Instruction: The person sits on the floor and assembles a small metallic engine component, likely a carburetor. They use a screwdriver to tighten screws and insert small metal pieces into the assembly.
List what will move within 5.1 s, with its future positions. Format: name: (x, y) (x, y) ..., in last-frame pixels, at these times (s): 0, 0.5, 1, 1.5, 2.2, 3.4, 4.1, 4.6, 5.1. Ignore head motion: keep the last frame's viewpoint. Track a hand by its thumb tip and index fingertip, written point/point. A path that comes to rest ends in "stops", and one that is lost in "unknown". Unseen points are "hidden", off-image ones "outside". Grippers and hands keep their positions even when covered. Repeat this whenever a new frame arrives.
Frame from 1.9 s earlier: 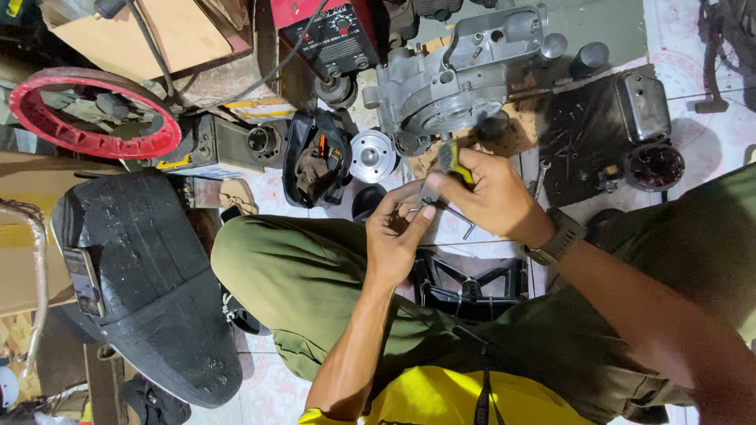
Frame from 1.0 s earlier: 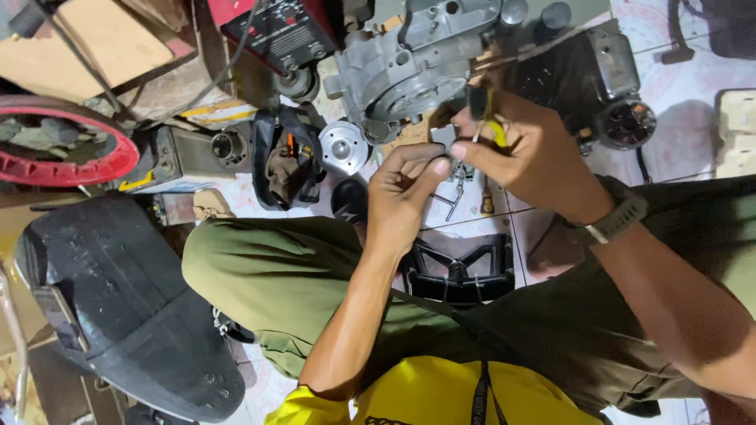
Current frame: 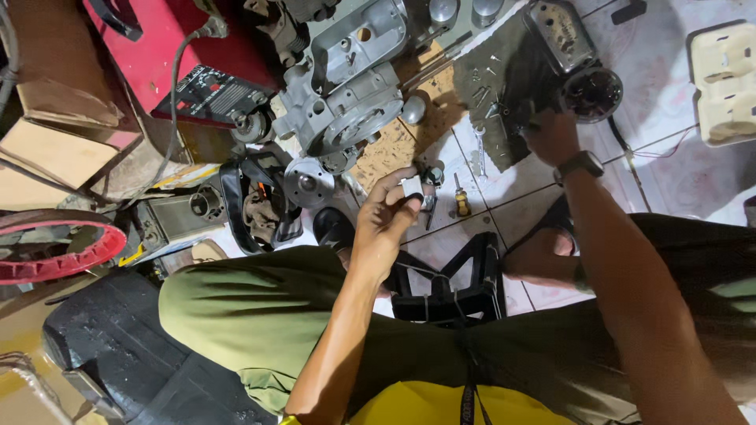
yellow-handled wire brush: (542, 113) (514, 128) (487, 143) (449, 207) (414, 227) (431, 228) (433, 229) (449, 203) (483, 189)
flat grey metal throttle slide: (411, 187) (399, 190) (387, 200) (365, 231) (314, 242) (340, 214) (350, 211) (382, 202) (409, 193)
carburetor top cap with spring: hidden hidden (468, 154) (413, 212) (379, 229) (395, 218) (409, 216) (424, 185) (459, 168)
left hand: (417, 201)/(413, 171) (406, 205)/(402, 177) (387, 207)/(393, 183) (392, 219)/(396, 216) (334, 228)/(335, 216) (325, 214)/(332, 183) (354, 212)/(349, 191) (374, 203)/(375, 190) (372, 173)/(403, 169)
right hand: (531, 126)/(538, 133) (517, 143)/(525, 128) (466, 158)/(466, 138) (420, 229)/(410, 193) (401, 240)/(376, 222) (404, 234)/(394, 200) (399, 220)/(389, 188) (425, 200)/(417, 175) (465, 187)/(458, 158)

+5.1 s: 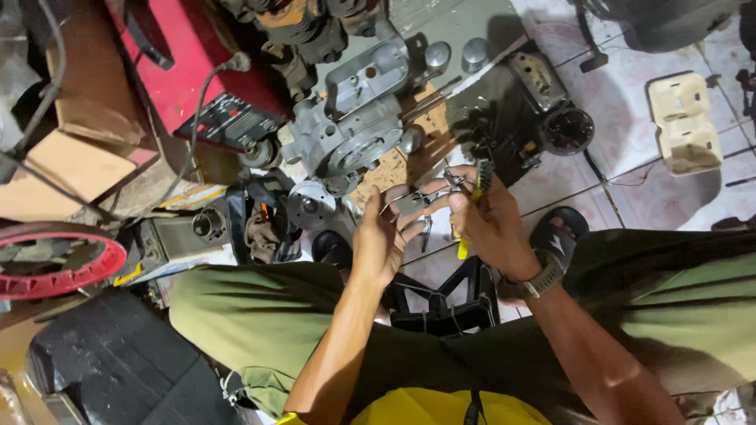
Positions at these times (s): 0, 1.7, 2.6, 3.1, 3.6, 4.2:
yellow-handled wire brush: (476, 198) (676, 129) (443, 178) (422, 177) (423, 180) (431, 181)
flat grey metal throttle slide: (410, 204) (579, 111) (360, 202) (345, 211) (346, 209) (358, 214)
carburetor top cap with spring: (455, 181) (656, 98) (414, 169) (392, 171) (396, 170) (400, 164)
left hand: (376, 187)/(404, 186) (478, 148)/(498, 129) (359, 203)/(355, 184) (352, 201)/(343, 183) (353, 201)/(344, 181) (374, 211)/(355, 184)
right hand: (460, 197)/(454, 172) (661, 105)/(652, 95) (417, 184)/(408, 154) (399, 184)/(388, 153) (392, 186)/(389, 163) (398, 172)/(392, 152)

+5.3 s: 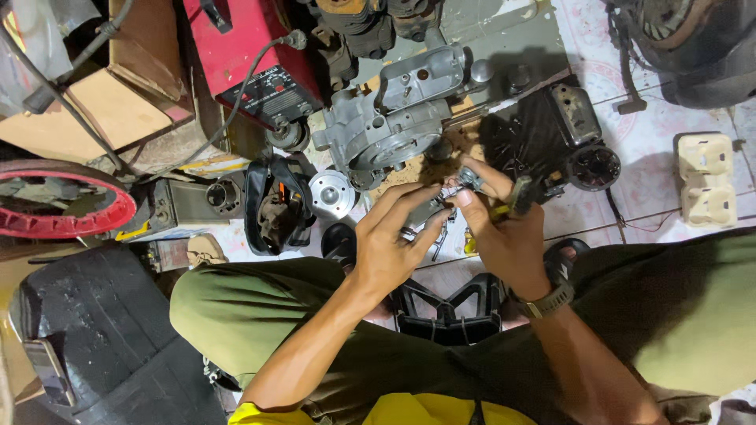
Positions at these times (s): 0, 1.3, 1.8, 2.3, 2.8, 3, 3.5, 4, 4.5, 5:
yellow-handled wire brush: (503, 209) (531, 202) (596, 190) (625, 188) (596, 183) (557, 193) (514, 207) (489, 199) (477, 202) (464, 218)
flat grey metal throttle slide: (424, 210) (463, 196) (524, 177) (547, 171) (518, 172) (483, 185) (438, 200) (417, 197) (408, 196) (404, 193)
carburetor top cap with spring: (469, 178) (510, 171) (573, 159) (601, 156) (572, 149) (532, 161) (478, 178) (452, 175) (441, 172) (433, 176)
grey metal carburetor body: (442, 211) (442, 211) (442, 211) (448, 211) (448, 212) (426, 205) (389, 204) (361, 201) (346, 201) (350, 198)
left hand: (444, 211)/(438, 187) (481, 211)/(457, 155) (435, 221)/(436, 192) (427, 222)/(442, 201) (451, 234)/(417, 195) (434, 230)/(400, 192) (424, 229)/(376, 175) (400, 222)/(344, 175) (403, 221)/(341, 177) (406, 218)/(344, 174)
right hand: (461, 194)/(464, 161) (493, 178)/(508, 151) (559, 162)/(571, 141) (584, 162)/(597, 143) (555, 160)/(570, 133) (516, 173)/(533, 143) (466, 195)/(485, 160) (444, 186)/(461, 153) (428, 185)/(447, 152) (420, 189)/(431, 158)

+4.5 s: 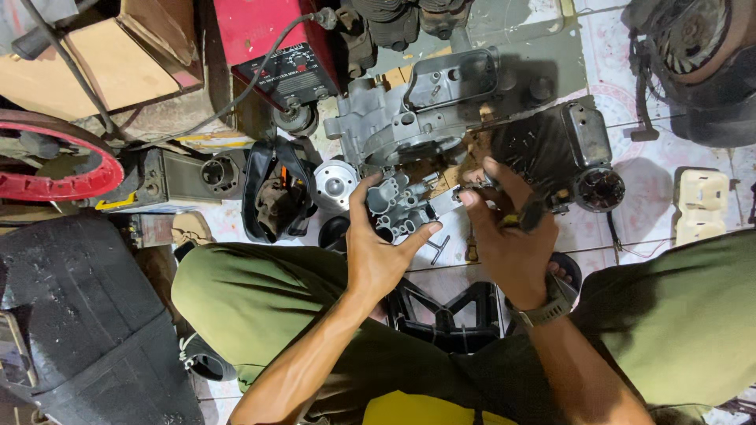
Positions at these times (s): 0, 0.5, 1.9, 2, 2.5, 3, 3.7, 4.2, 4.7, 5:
yellow-handled wire brush: (520, 217) (509, 234) (487, 221) (488, 221) (497, 221) (496, 224) (494, 234) stops
carburetor top cap with spring: (484, 182) (480, 185) (454, 197) (453, 199) (443, 203) (444, 209) (448, 220) (452, 227) stops
grey metal carburetor body: (398, 204) (402, 202) (409, 191) (406, 190) (420, 202) (421, 211) (422, 223) (427, 229) stops
left hand: (438, 228)/(373, 173) (441, 226)/(377, 171) (432, 214)/(369, 149) (428, 215)/(373, 155) (441, 227)/(408, 171) (442, 231)/(415, 175) (446, 237)/(445, 201) (447, 244)/(444, 207) stops
right hand: (469, 194)/(493, 161) (463, 198)/(482, 166) (466, 211)/(447, 178) (463, 213)/(450, 181) (451, 215)/(448, 191) (458, 222)/(448, 198) (462, 226)/(451, 209) (459, 225)/(445, 216) stops

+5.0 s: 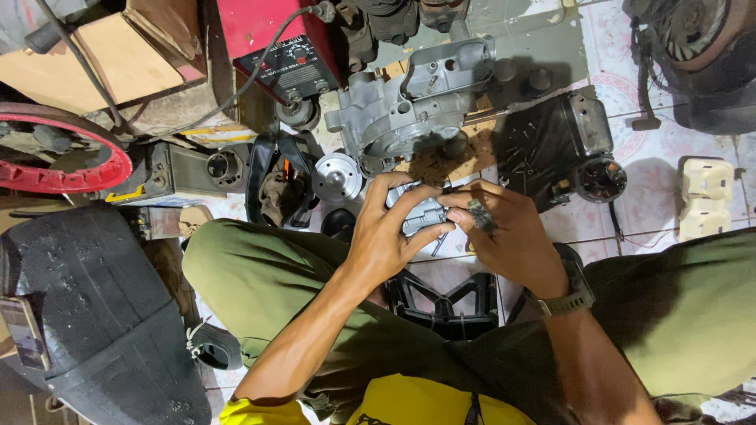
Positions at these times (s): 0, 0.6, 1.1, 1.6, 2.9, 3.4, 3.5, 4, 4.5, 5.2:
yellow-handled wire brush: (481, 216) (488, 217) (494, 219) hidden hidden (526, 224) (539, 215) hidden hidden hidden
carburetor top cap with spring: (445, 211) (447, 212) (452, 213) (457, 218) (483, 211) (473, 220) (475, 224) stops
grey metal carburetor body: (417, 210) (421, 212) (426, 212) (434, 215) (459, 205) (446, 213) (448, 215) (447, 224) stops
left hand: (444, 225)/(437, 191) (445, 227)/(444, 196) (450, 225)/(444, 196) (456, 228)/(450, 199) (474, 225)/(469, 194) (465, 231)/(461, 201) (465, 232)/(462, 202) (464, 244)/(461, 213) stops
right hand: (455, 207)/(437, 201) (458, 213)/(448, 208) (465, 215)/(457, 208) (540, 180)/(542, 193) (512, 203)/(515, 203) (516, 157)/(520, 156) (513, 147)/(517, 142) (496, 227)/(488, 217) (489, 234)/(482, 230) (484, 233)/(477, 231)

